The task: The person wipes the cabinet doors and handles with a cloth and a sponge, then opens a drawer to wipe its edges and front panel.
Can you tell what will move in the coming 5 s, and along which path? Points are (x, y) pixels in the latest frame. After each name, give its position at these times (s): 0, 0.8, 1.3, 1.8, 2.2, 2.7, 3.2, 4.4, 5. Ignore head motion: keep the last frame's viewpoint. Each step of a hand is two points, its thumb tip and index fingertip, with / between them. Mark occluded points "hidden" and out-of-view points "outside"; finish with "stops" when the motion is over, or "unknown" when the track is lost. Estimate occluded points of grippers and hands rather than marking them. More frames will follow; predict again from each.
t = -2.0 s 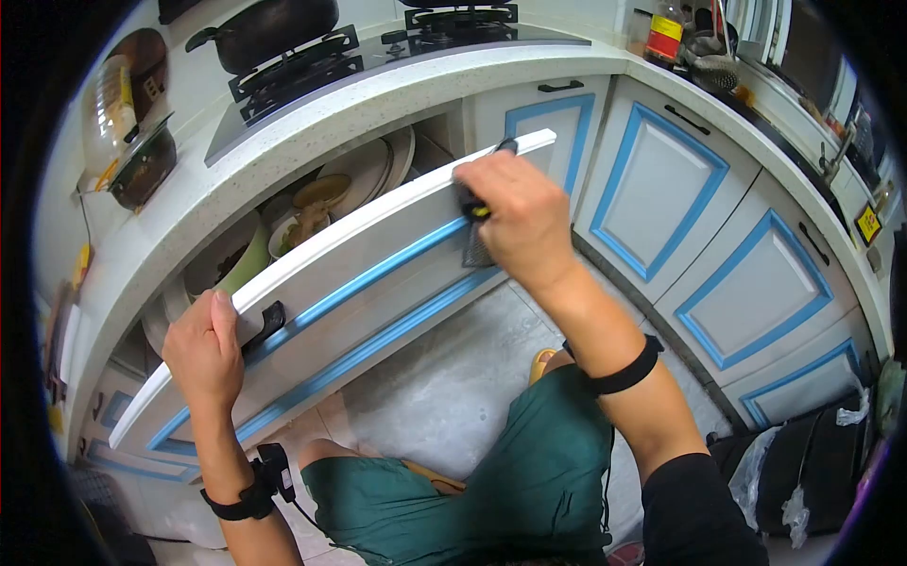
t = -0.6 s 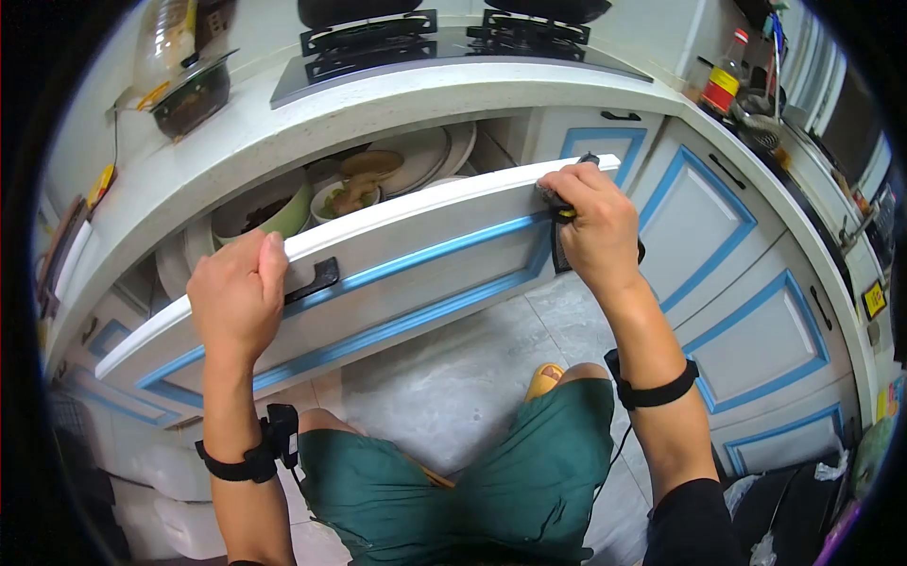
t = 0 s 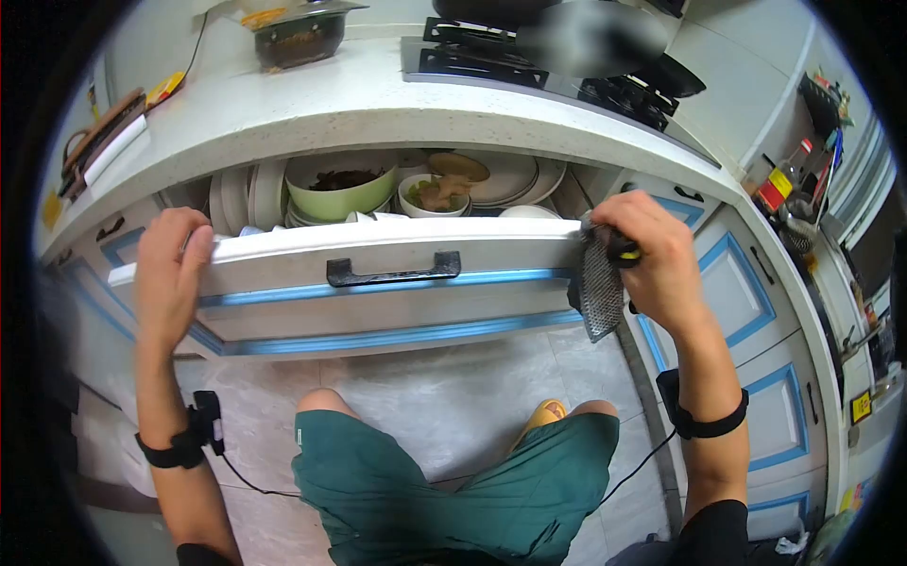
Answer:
yellow and grey cloth with mesh scrubber: (602, 276) (348, 292) (246, 308) (273, 302) (365, 290) (564, 274) (532, 295) (636, 292) (567, 299)
left hand: (209, 228)/(202, 236) (186, 236)/(180, 262) (183, 236)/(184, 258) (184, 238)/(186, 258) (183, 234)/(183, 254) (183, 231)/(182, 248) (180, 228)/(177, 251) (167, 222)/(166, 244) (163, 223)/(166, 244)
right hand: (614, 246)/(595, 222) (349, 247)/(341, 239) (248, 265)/(243, 259) (259, 263)/(249, 256) (391, 238)/(376, 224) (576, 245)/(565, 234) (541, 285)/(545, 260) (654, 275)/(659, 268) (540, 281)/(539, 267)

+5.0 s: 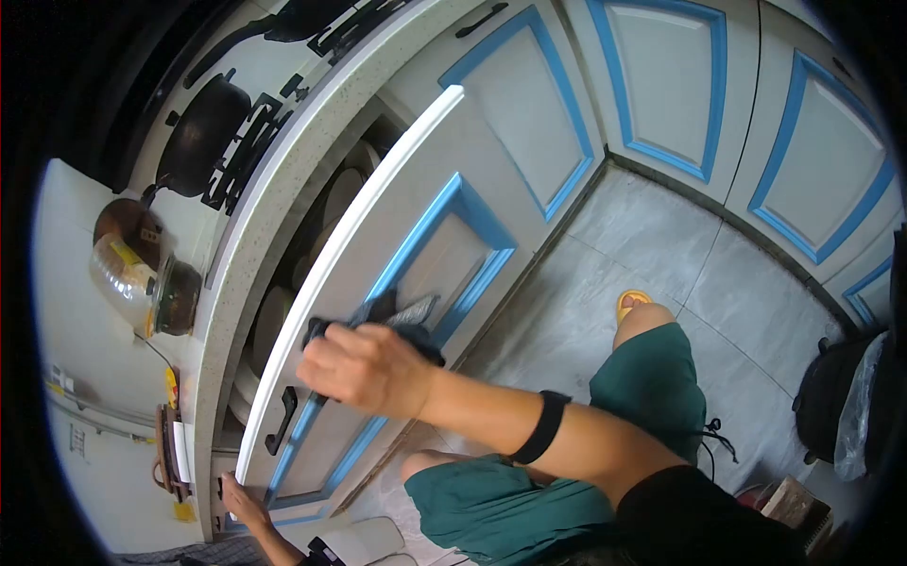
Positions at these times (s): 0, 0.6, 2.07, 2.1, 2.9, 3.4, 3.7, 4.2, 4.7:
yellow and grey cloth with mesh scrubber: (390, 323) (372, 339) (361, 394) (352, 402) (361, 365) (360, 375) (354, 384) (382, 337) (377, 335)
left hand: (222, 474)/(237, 477) (220, 467)/(237, 474) (228, 429)/(242, 438) (228, 428)/(242, 437) stops
right hand: (331, 357)/(316, 352) (333, 373)/(331, 373) (335, 425)/(323, 421) (328, 432)/(318, 428) (368, 381)/(354, 381) (372, 374)/(353, 376) (355, 403)/(342, 405) (379, 358)/(363, 359) (381, 338)/(363, 340)

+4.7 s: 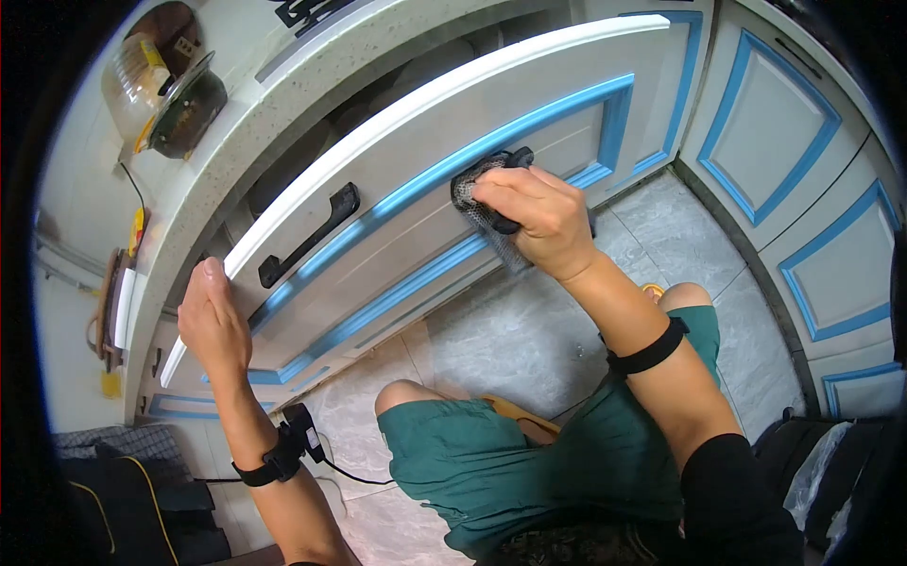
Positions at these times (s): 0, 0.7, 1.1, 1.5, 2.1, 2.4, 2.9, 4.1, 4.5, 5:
yellow and grey cloth with mesh scrubber: (489, 195) (501, 201) (482, 243) (407, 299) (503, 246) (612, 218) (644, 162) (649, 139) (648, 124) (663, 97)
left hand: (207, 262)/(219, 278) (209, 261)/(220, 274) (208, 269)/(219, 278) (204, 273)/(201, 266) (186, 276)/(190, 281) (185, 272)/(195, 301) (183, 279)/(194, 303) (185, 282)/(197, 302) (187, 280)/(197, 305) (194, 277)/(207, 309)
right hand: (488, 203)/(470, 194) (472, 217)/(454, 212) (480, 230)/(461, 222) (396, 294)/(390, 288) (505, 241)/(512, 223) (617, 191)/(622, 193) (632, 143)/(640, 138) (650, 128)/(659, 122) (645, 115)/(657, 108) (661, 74)/(677, 65)

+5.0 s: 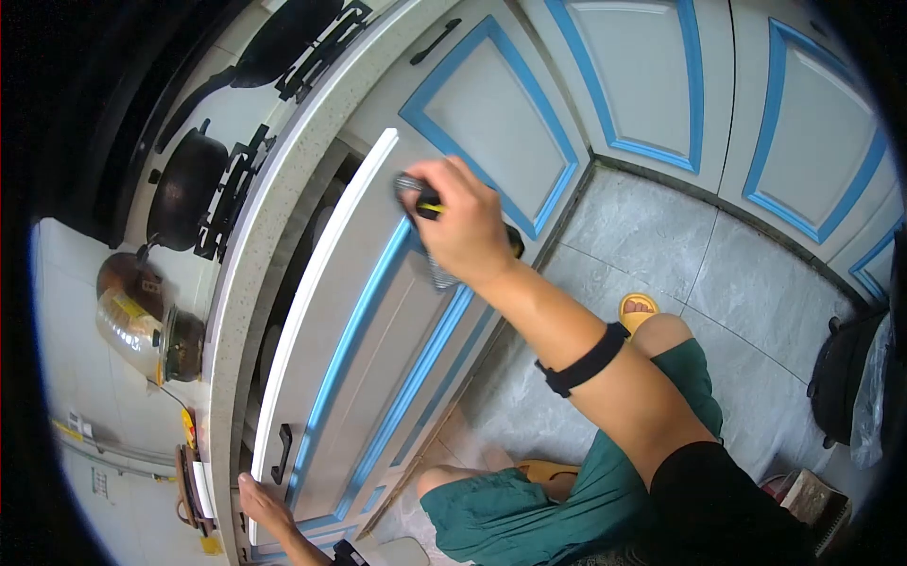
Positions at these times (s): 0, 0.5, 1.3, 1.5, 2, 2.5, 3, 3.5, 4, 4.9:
yellow and grey cloth with mesh scrubber: (429, 219) (407, 199) (409, 270) (476, 193) (523, 220) (388, 424) (376, 461) (412, 475) (563, 124) (427, 218)
left hand: (239, 474)/(256, 488) (239, 476)/(257, 488) (239, 479)/(256, 492) (238, 478)/(257, 492) (246, 489)/(248, 489) (437, 463)/(364, 428) (342, 476)/(369, 455) (344, 487)/(344, 467) (250, 477)/(247, 470) (265, 464)/(263, 456)
right hand: (417, 194)/(419, 175) (393, 166)/(406, 149) (358, 314)/(359, 313) (462, 160)/(471, 153) (537, 151)/(515, 166) (354, 369)/(350, 365) (377, 449)/(390, 389) (390, 478)/(374, 463) (502, 117)/(498, 109) (367, 273)/(368, 252)

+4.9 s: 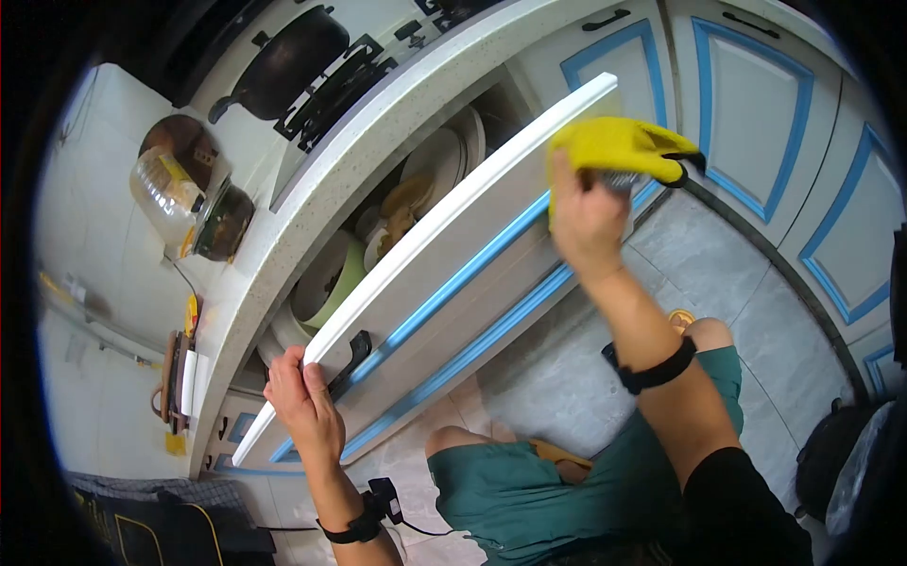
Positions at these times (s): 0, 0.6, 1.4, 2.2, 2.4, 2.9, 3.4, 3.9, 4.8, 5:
yellow and grey cloth with mesh scrubber: (612, 156) (564, 131) (636, 206) (663, 159) (677, 179) (635, 149) (627, 162) (620, 139) (613, 124) (626, 160)
right hand: (536, 181)/(536, 165) (517, 163)/(513, 120) (632, 184)/(621, 185) (674, 177)/(667, 154) (687, 160)/(676, 139) (643, 143)/(643, 111) (627, 146)/(632, 109) (625, 136)/(633, 101) (612, 93)/(613, 74) (635, 120)/(636, 99)

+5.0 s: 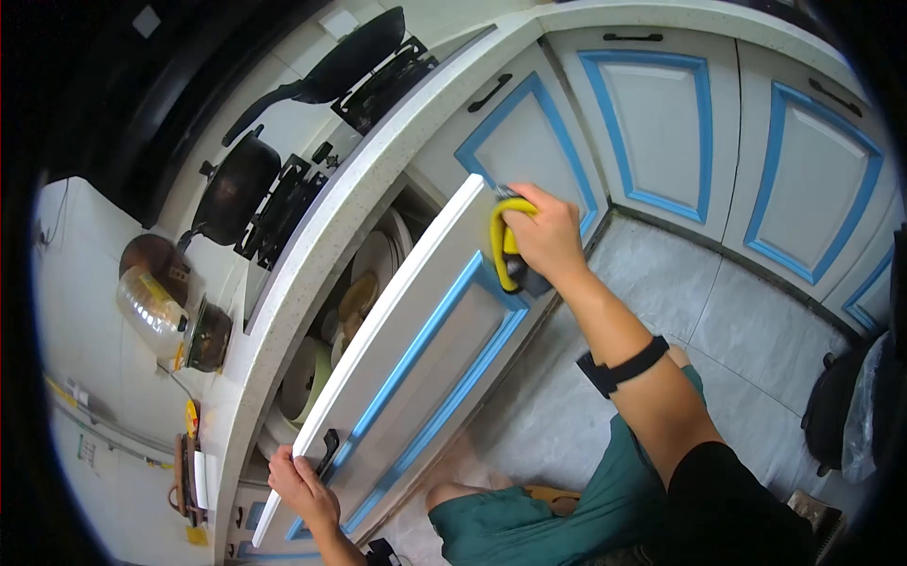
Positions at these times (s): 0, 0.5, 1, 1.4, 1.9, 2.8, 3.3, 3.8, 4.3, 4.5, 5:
yellow and grey cloth with mesh scrubber: (509, 243) (481, 226) (484, 217) (490, 226) (475, 228) (393, 346) (413, 362) (428, 390) (451, 338) (455, 323) (501, 302)
right hand: (509, 205)/(508, 182) (472, 199)/(470, 178) (465, 169)/(467, 155) (492, 208)/(472, 184) (462, 193)/(466, 173) (358, 389)/(341, 373) (386, 389)/(370, 363) (394, 399)/(375, 379) (413, 346)/(403, 304) (425, 322)/(419, 277) (487, 289)/(502, 256)

